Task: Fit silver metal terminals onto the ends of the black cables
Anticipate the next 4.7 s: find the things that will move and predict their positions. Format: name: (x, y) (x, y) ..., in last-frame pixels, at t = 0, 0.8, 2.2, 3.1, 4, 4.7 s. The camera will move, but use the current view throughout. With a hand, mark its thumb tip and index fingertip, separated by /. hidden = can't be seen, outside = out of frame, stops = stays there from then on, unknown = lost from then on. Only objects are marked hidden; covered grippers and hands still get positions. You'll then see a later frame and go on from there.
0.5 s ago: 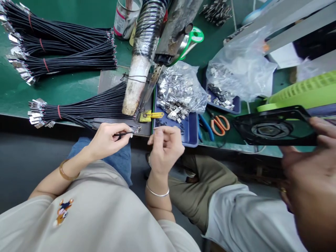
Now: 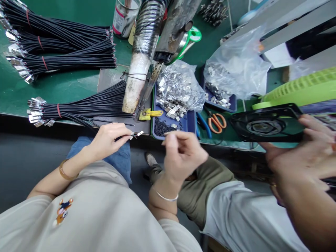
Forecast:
silver metal terminal: (140, 134) (134, 127) (134, 127) (136, 122) (134, 142) (135, 136)
left hand: (130, 135)/(132, 138) (130, 130)/(128, 132) (133, 128)/(134, 131) (134, 123)/(133, 127) (128, 141)/(130, 144) (129, 135)/(129, 137)
right hand: (165, 132)/(159, 137) (145, 130)/(142, 132) (168, 139)/(167, 133) (142, 125)/(140, 127) (175, 154)/(179, 148) (169, 125)/(177, 128)

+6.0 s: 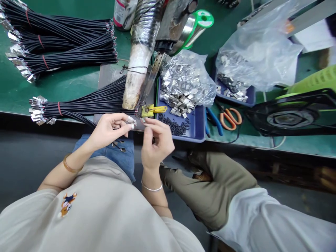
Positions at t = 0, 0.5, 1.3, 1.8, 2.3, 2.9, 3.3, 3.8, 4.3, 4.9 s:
left hand: (134, 128)/(133, 128) (134, 125)/(134, 127) (133, 122)/(133, 125) (134, 119)/(134, 123) (134, 120)/(134, 123) (133, 122)/(136, 126) (133, 119)/(135, 122) (134, 121)/(136, 125) (134, 123)/(133, 124) (133, 120)/(134, 120)
right hand: (145, 129)/(140, 127) (145, 128)/(143, 129) (140, 126)/(139, 130) (139, 125)/(137, 129) (138, 126)/(136, 130) (141, 124)/(140, 129) (140, 122)/(140, 126) (142, 124)/(141, 129) (139, 125)/(139, 129) (139, 121)/(138, 126)

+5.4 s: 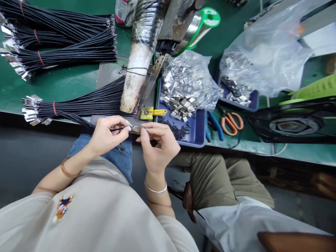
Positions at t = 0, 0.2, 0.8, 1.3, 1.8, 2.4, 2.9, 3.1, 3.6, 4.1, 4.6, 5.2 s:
silver metal terminal: (135, 129) (130, 131) (139, 139) (131, 124) (132, 125) (131, 134) (135, 131) (136, 127) (136, 121) (135, 124) (134, 122) (135, 126)
left hand: (128, 128)/(130, 130) (127, 131)/(128, 135) (128, 139)/(127, 145) (126, 130)/(124, 133) (128, 132)/(125, 134) (129, 134)/(129, 137) (132, 129)/(131, 133) (132, 126)/(131, 130) (131, 122)/(133, 125) (131, 124)/(132, 127) (132, 124)/(132, 127) (130, 128)/(131, 131)
right hand: (140, 130)/(140, 134) (133, 132)/(132, 138) (175, 123)/(176, 127) (159, 131)/(160, 132) (136, 128)/(133, 134) (137, 133)/(135, 131) (149, 135)/(148, 135) (140, 131)/(137, 136) (140, 125)/(138, 132) (139, 126)/(138, 133) (139, 124)/(137, 131) (148, 128)/(145, 131)

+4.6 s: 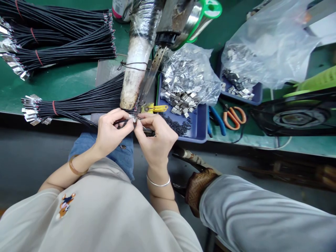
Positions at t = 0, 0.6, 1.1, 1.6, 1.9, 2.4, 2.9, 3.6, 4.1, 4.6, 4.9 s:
black cable: (84, 120) (83, 120) (76, 119) hidden hidden hidden hidden hidden hidden hidden hidden
black cable: hidden hidden hidden (80, 115) (79, 120) (80, 120) stops
silver metal terminal: (134, 119) (135, 123) (117, 127) hidden hidden hidden hidden hidden hidden hidden hidden
silver metal terminal: hidden hidden hidden hidden (174, 115) (185, 115) (139, 126) (131, 131) (134, 126) (137, 125) (138, 127)
left hand: (132, 121)/(132, 125) (130, 125)/(131, 128) (117, 129)/(118, 131) (119, 115)/(120, 118) (124, 127)/(124, 130) (129, 132)/(133, 131) (134, 133)/(129, 134) (131, 136)/(130, 141) (132, 128)/(131, 130) stops
right hand: (139, 121)/(137, 128) (148, 125)/(146, 128) (167, 140)/(168, 142) (173, 115)/(177, 117) (173, 119)/(177, 120) (182, 118)/(186, 122) (140, 134)/(137, 136) (134, 133)/(132, 135) (139, 130)/(134, 129) (141, 131)/(140, 132) (147, 130)/(146, 132)

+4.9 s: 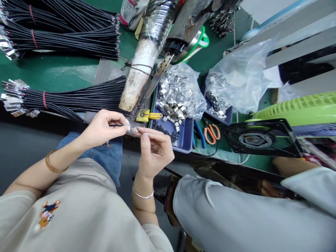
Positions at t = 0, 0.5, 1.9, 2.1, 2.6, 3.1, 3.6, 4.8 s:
silver metal terminal: (134, 130) (130, 124) (131, 124) (132, 122) (131, 120) (131, 121) stops
left hand: (129, 130)/(128, 133) (129, 127)/(128, 131) (128, 126)/(129, 130) (128, 124)/(129, 127) (128, 122)/(131, 125) (129, 123)/(130, 126) (130, 124)/(132, 128) (127, 125)/(127, 129)
right hand: (144, 134)/(142, 136) (137, 133)/(136, 134) (135, 128)/(134, 131) (134, 127)/(134, 131) (134, 126)/(133, 129) (134, 126)/(133, 130) (134, 129)/(133, 133) (134, 126)/(133, 132)

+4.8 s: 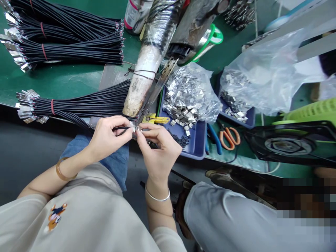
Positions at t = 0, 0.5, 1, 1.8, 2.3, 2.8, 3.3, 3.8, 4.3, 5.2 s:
silver metal terminal: (135, 128) (136, 127) (137, 130) (138, 142) (134, 132) (135, 137) (137, 147) (139, 130) (137, 131) (138, 138)
left hand: (131, 130)/(131, 134) (131, 127)/(134, 130) (131, 131)/(133, 134) (130, 146)/(131, 148) (119, 141)/(130, 134) (121, 142)/(130, 141) (132, 144)/(126, 150) (132, 136)/(131, 137) (130, 137)/(128, 137) (131, 140)/(131, 143)
right hand: (138, 131)/(137, 138) (139, 129)/(137, 136) (140, 133)/(138, 140) (153, 144)/(153, 147) (129, 139)/(129, 140) (133, 145)/(129, 147) (166, 124)/(167, 126) (157, 141)/(157, 142) (140, 133)/(136, 139) (161, 148)/(166, 147)

